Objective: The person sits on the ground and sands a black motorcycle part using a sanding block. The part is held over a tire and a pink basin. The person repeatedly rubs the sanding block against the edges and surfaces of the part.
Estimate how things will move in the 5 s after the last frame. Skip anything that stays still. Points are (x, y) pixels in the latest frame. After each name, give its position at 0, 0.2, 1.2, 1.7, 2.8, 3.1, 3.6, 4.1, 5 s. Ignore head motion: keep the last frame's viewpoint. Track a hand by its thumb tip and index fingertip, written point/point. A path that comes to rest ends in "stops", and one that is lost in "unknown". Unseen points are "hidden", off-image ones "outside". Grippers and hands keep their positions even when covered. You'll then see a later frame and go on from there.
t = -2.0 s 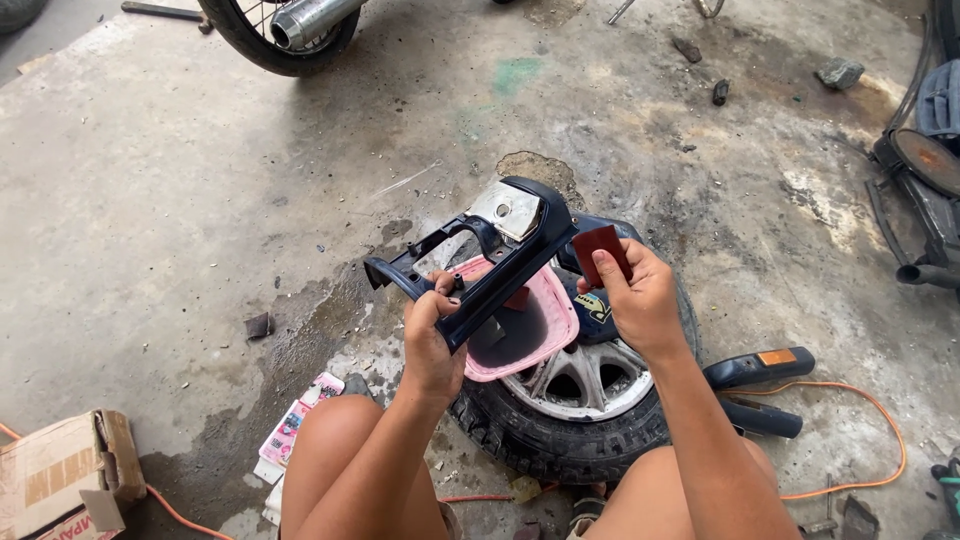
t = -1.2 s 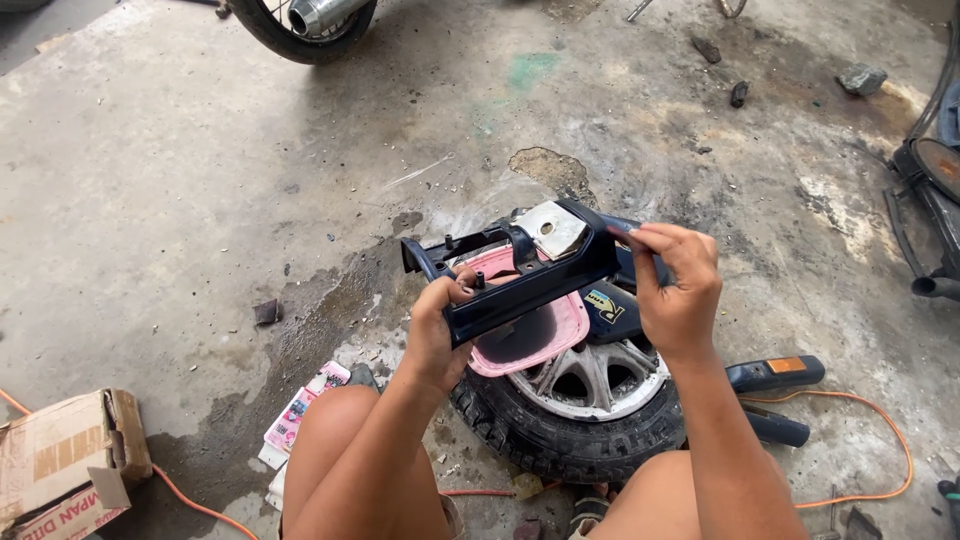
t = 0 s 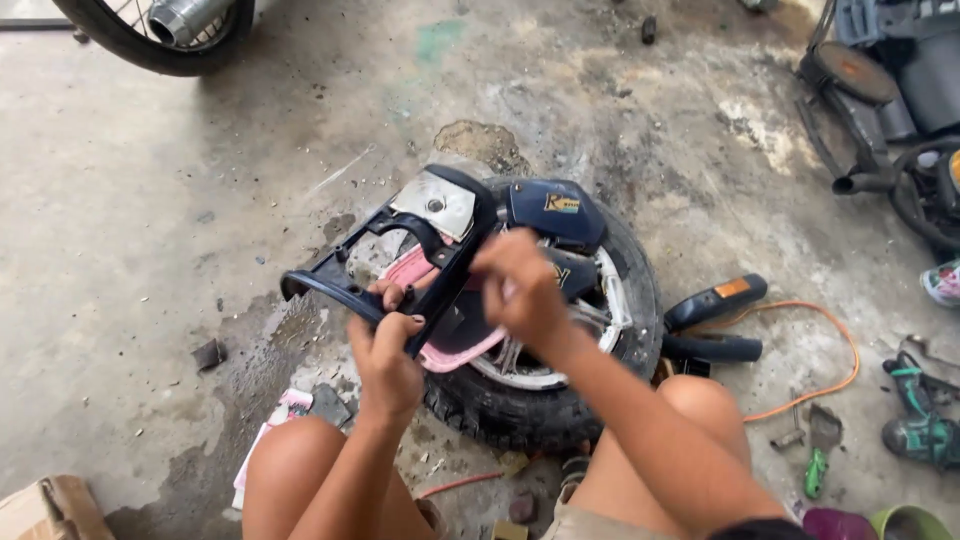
dark red sanding pad: (499, 247) (497, 249) (485, 265) hidden (474, 272) (477, 273) (472, 275) hidden hidden
left hand: (420, 324)/(399, 306) (431, 336)/(405, 319) (425, 334)/(404, 315) (405, 337)/(384, 315) (406, 333)/(383, 315) (426, 329)/(403, 317) (426, 332)/(405, 320) (423, 333)/(401, 323) (433, 345)/(408, 334)
right hand: (498, 255)/(479, 260) (508, 240)/(492, 253) (487, 264)/(479, 272) (469, 291)/(461, 296) (478, 290)/(470, 290) (481, 286)/(477, 284) (478, 288)/(466, 288) (476, 279)/(472, 283) (498, 268)/(493, 270)

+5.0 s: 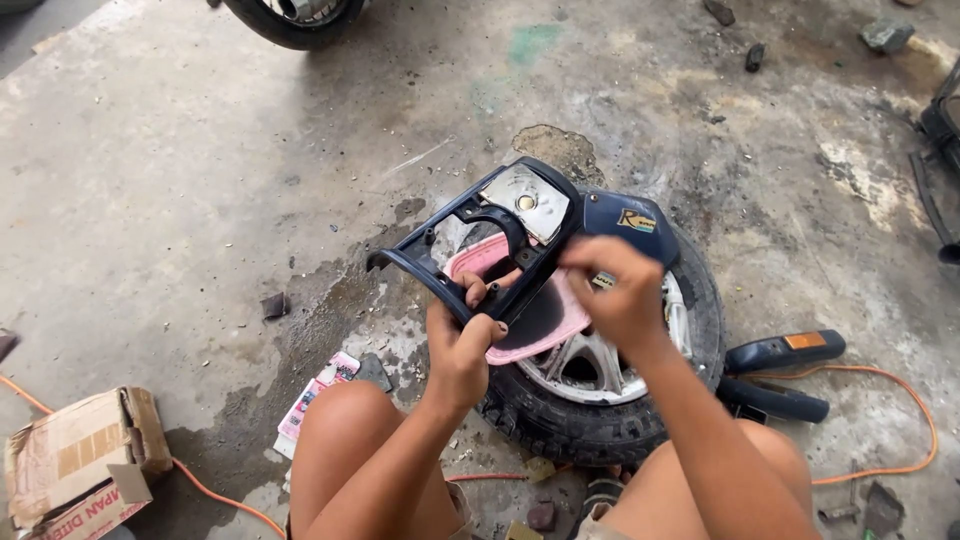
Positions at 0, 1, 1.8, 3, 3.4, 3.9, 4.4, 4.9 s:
dark red sanding pad: hidden (533, 272) (548, 261) (525, 280) (580, 238) hidden hidden hidden
left hand: (496, 330)/(472, 315) (478, 317)/(456, 300) (488, 322)/(467, 304) (475, 308)/(459, 294) (501, 328)/(481, 311) (496, 322)/(475, 310) (505, 320)/(484, 306) (495, 325)/(474, 310)
right hand: (568, 266)/(564, 267) (528, 293)/(526, 291) (545, 278)/(543, 274) (522, 305)/(521, 300) (582, 250)/(576, 247) (563, 265)/(560, 265) (549, 275)/(549, 272) (539, 295)/(539, 289)

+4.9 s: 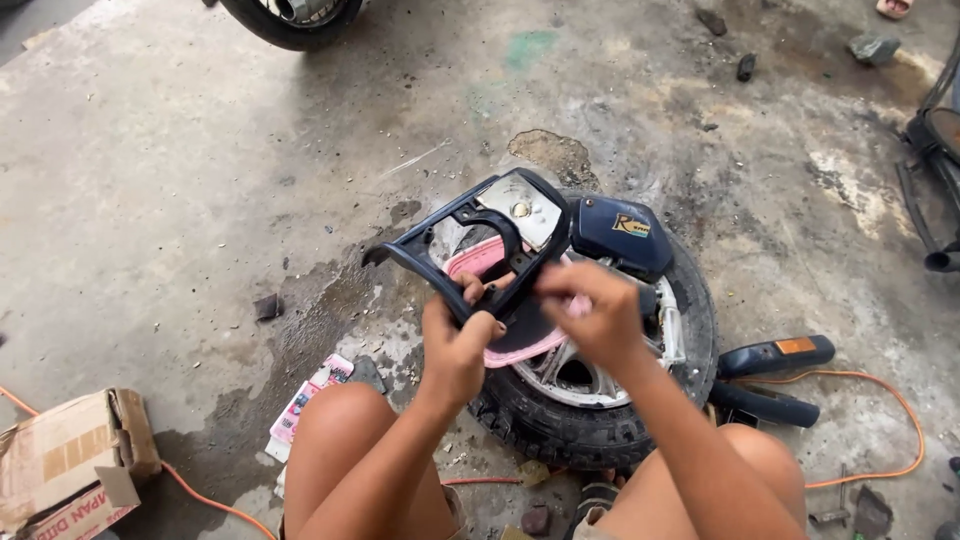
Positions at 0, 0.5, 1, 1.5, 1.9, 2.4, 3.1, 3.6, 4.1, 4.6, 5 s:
dark red sanding pad: hidden (593, 245) (616, 235) (564, 247) (547, 267) (558, 253) (562, 246) (566, 240) (569, 239) hidden hidden
left hand: (497, 327)/(476, 312) (479, 328)/(458, 300) (449, 312)/(429, 291) (482, 332)/(455, 305) (476, 333)/(455, 314) (483, 336)/(461, 320) (484, 339)/(461, 321) (489, 340)/(464, 324) (500, 340)/(472, 324) (505, 341)/(482, 325) (487, 330)/(466, 312)
right hand: (540, 298)/(540, 292) (594, 267)/(584, 262) (606, 241)/(608, 230) (560, 264)/(555, 256) (546, 289)/(538, 284) (556, 277)/(548, 265) (566, 269)/(549, 267) (576, 257)/(560, 251) (574, 257)/(563, 250) (569, 265)/(563, 261) (548, 290)/(539, 282)

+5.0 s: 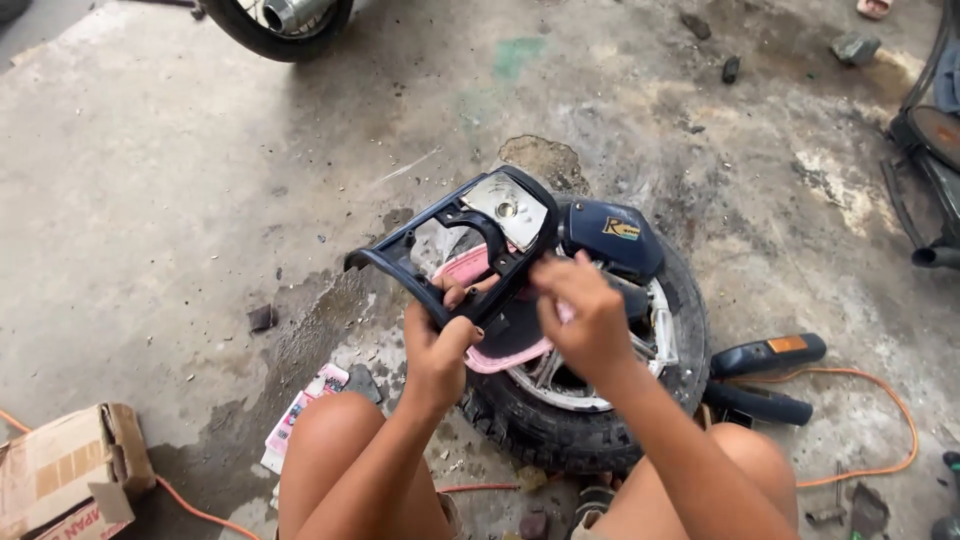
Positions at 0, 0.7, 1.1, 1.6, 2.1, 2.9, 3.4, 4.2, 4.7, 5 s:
black plastic motorcycle cover with metal plate: (466, 246) (486, 255) (470, 252) (541, 248) (575, 256) (588, 282) (504, 253) (491, 242) (507, 247) (522, 252)
dark red sanding pad: hidden (590, 241) (638, 250) (708, 272) (729, 267) (810, 276) (570, 283) (564, 268) (596, 253) (644, 255)
left hand: (478, 334)/(457, 317) (472, 332)/(458, 312) (446, 317)/(431, 295) (506, 315)/(492, 288) (538, 322)/(541, 294) (548, 345)/(530, 325) (484, 311)/(474, 291) (485, 328)/(483, 305) (502, 336)/(491, 314) (487, 328)/(490, 305)
right hand: (539, 294)/(530, 285) (601, 252)/(584, 242) (643, 245)/(649, 206) (720, 264)/(798, 189) (752, 267)/(839, 171) (815, 273)/(894, 186) (570, 303)/(551, 287) (562, 289)/(551, 279) (595, 277)/(588, 259) (643, 259)/(641, 238)

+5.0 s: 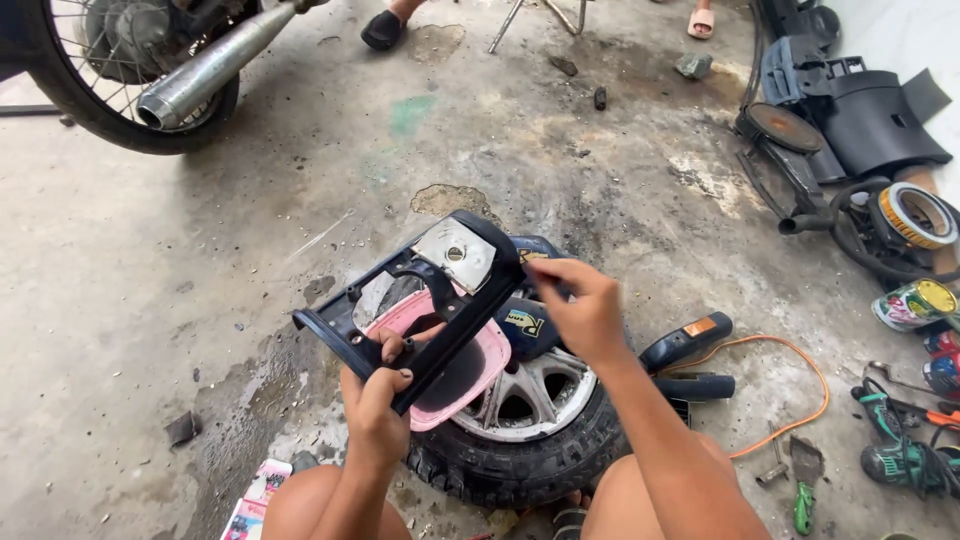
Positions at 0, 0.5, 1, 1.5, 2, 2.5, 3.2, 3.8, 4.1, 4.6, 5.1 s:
dark red sanding pad: (540, 274) (598, 255) (608, 274) (615, 284) (523, 297) (532, 289) (540, 285) (540, 292) (539, 287) (529, 295) (560, 262)
left hand: (400, 380)/(398, 357) (398, 363)/(398, 336) (402, 360)/(402, 334) (414, 365)/(414, 349) (417, 366)/(415, 349) (412, 362)/(411, 348) (414, 364)/(412, 347) (431, 364)/(413, 350) (433, 362)/(414, 350) (421, 362)/(401, 351) (403, 362)/(389, 353)
right hand: (540, 278)/(534, 260) (615, 246)/(604, 245) (624, 235)/(597, 241) (649, 235)/(616, 268) (509, 291)/(514, 280) (541, 278)/(529, 264) (526, 293)/(525, 273) (516, 285)/(531, 288) (510, 286)/(531, 287) (501, 305)/(515, 286) (539, 267)/(552, 261)

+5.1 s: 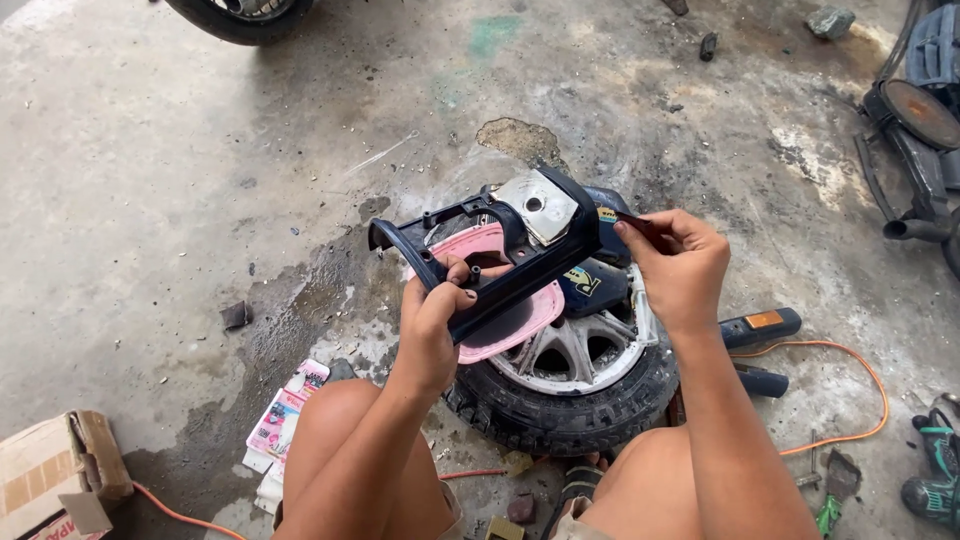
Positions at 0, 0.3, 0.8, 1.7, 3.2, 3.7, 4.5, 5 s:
black plastic motorcycle cover with metal plate: (498, 245) (488, 243) (473, 249) (471, 248) (480, 253) (471, 250) (502, 244) (500, 244)
dark red sanding pad: (642, 228) (603, 241) (525, 281) (541, 273) (575, 251) (563, 242) (648, 238) (642, 229)
left hand: (462, 304)/(449, 292) (467, 304)/(450, 290) (462, 309)/(449, 296) (480, 321)/(462, 306) (492, 338)/(473, 319) (466, 316)/(450, 300) (440, 300)/(432, 277) (431, 291)/(427, 265)
right hand: (616, 230)/(633, 226) (590, 254)/(589, 241) (535, 292)/(515, 288) (545, 282)/(534, 283) (583, 259)/(571, 255) (577, 254)/(561, 250) (621, 250)/(639, 227) (635, 244)/(649, 218)

